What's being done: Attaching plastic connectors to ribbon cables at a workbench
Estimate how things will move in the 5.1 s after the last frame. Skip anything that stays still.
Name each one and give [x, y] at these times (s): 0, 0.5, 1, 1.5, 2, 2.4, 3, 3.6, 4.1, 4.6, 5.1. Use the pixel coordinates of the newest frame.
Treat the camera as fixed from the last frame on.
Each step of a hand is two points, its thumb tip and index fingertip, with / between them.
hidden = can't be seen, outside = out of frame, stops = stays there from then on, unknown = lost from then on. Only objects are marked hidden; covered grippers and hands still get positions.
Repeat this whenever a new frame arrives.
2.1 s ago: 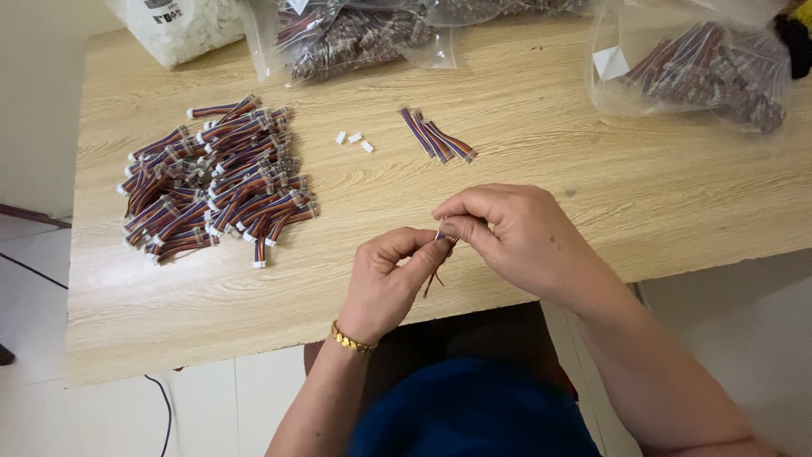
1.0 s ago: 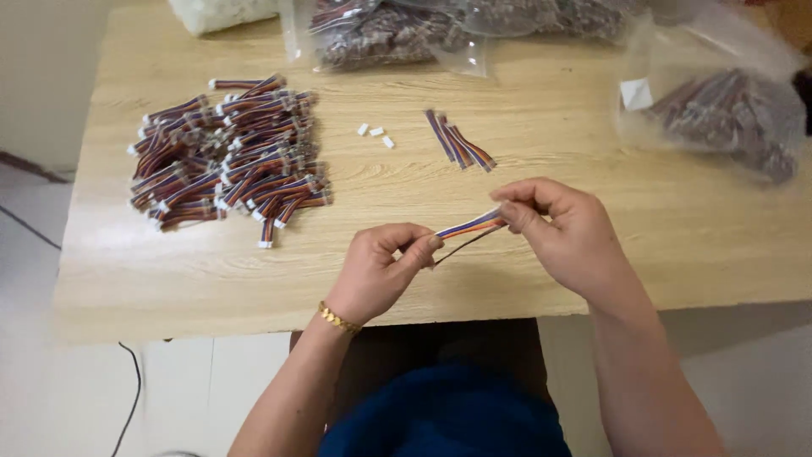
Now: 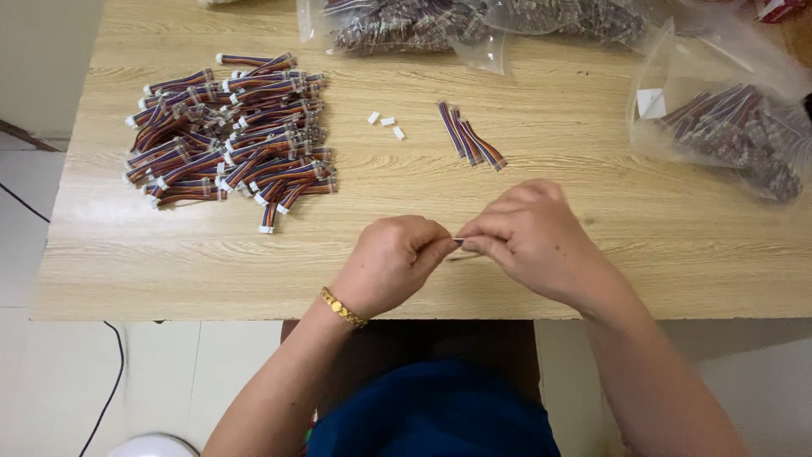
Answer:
multicolored ribbon cable: [467, 244] [463, 246] [459, 222] [456, 227] [455, 216] [459, 208] [470, 194] [459, 241] [450, 266] [468, 257] [456, 267]
small white plastic connector: [398, 132] [398, 132] [398, 132] [398, 132] [398, 132] [398, 132] [405, 142] [426, 241] [433, 271] [437, 266] [428, 260]
left hand: [450, 243]/[453, 246] [443, 234]/[443, 241] [432, 207]/[437, 208] [437, 213]/[440, 209] [420, 221]/[441, 196] [399, 172]/[402, 156] [399, 142]/[403, 141] [436, 253]/[424, 236] [439, 274]/[438, 253] [440, 272]/[438, 255] [424, 263]/[431, 239]
right hand: [462, 240]/[470, 246] [454, 234]/[460, 244] [462, 216]/[455, 222] [450, 216]/[448, 223] [454, 213]/[452, 225] [461, 208]/[458, 218] [469, 194]/[468, 201] [459, 236]/[457, 245] [442, 260]/[444, 274] [462, 252]/[461, 257] [451, 265]/[452, 274]

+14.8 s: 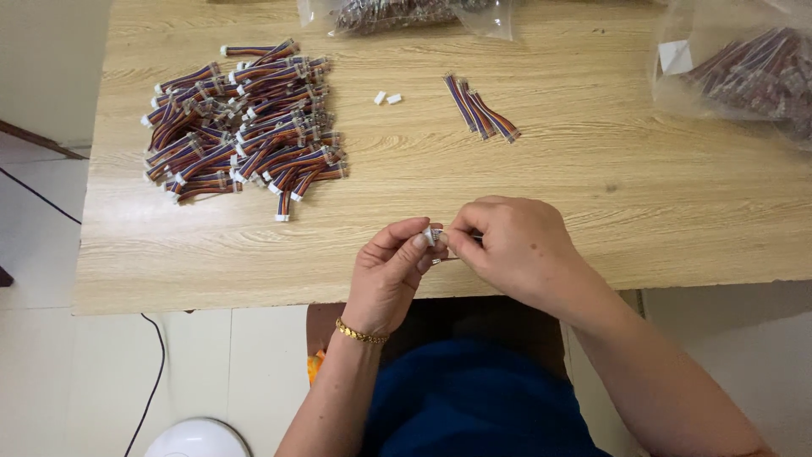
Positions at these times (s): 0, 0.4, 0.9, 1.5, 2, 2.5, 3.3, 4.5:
multicolored ribbon cable: [462, 237] [459, 235] [460, 235] [455, 235] [462, 233] [454, 231] [471, 220] [469, 189]
small white plastic connector: [430, 236] [429, 233] [436, 234] [433, 233] [429, 232] [430, 228] [450, 210] [445, 181]
left hand: [422, 239]/[425, 220] [423, 235]/[425, 214] [430, 238]/[433, 220] [427, 235]/[432, 217] [421, 235]/[424, 217] [425, 233]/[428, 215] [444, 212]/[453, 197] [439, 185]/[445, 169]
right hand: [452, 235]/[464, 245] [451, 233]/[463, 244] [456, 233]/[473, 243] [454, 236]/[471, 246] [451, 231]/[457, 235] [449, 224]/[463, 231] [469, 213]/[478, 218] [458, 188]/[479, 197]

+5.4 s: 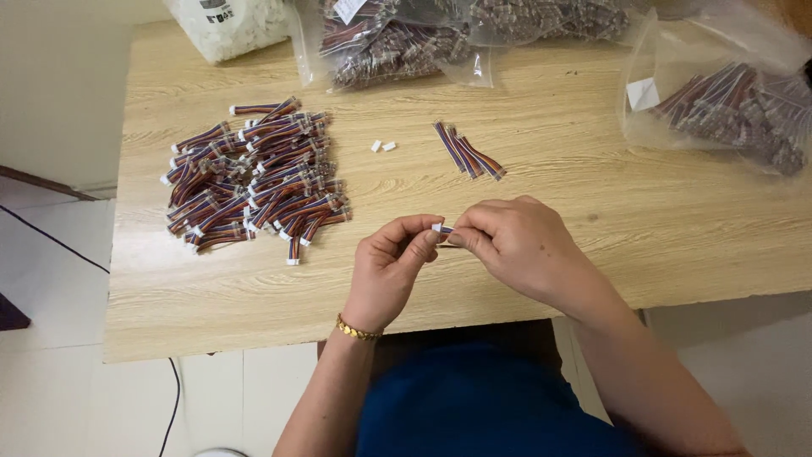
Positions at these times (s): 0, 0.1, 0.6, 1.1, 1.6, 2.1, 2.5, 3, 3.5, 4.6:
right hand: [452, 232]/[466, 243] [454, 227]/[465, 240] [451, 230]/[465, 241] [448, 230]/[459, 241] [458, 223]/[453, 225] [460, 226]/[458, 237] [457, 228]/[452, 230] [459, 228]/[454, 232] [460, 223]/[462, 234] [454, 231]/[463, 235]

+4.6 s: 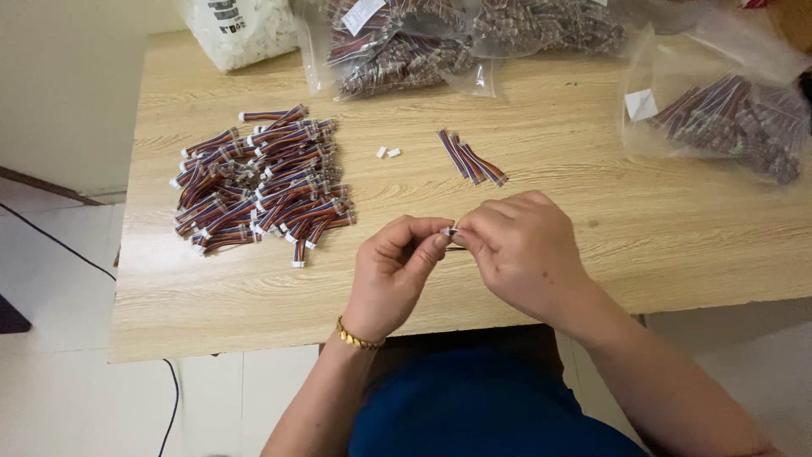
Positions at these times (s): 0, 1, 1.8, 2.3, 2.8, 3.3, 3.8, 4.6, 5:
multicolored ribbon cable: [461, 237] [463, 206] [462, 206] [465, 201] [464, 204] [461, 213] [464, 221] [465, 218] [463, 215]
small white plastic connector: [445, 232] [417, 186] [416, 181] [420, 176] [416, 182] [419, 193] [429, 208] stops
left hand: [445, 239]/[449, 228] [429, 222]/[435, 208] [428, 214]/[431, 220] [414, 213]/[422, 212] [416, 213]/[423, 211] [423, 218]/[426, 220] [437, 223]/[440, 227] stops
right hand: [458, 232]/[467, 237] [477, 214]/[479, 230] [474, 219]/[476, 231] [479, 217]/[474, 227] [476, 214]/[470, 213] [464, 218]/[458, 204] [455, 233]/[459, 241] [459, 228]/[463, 236] [454, 224]/[454, 226]

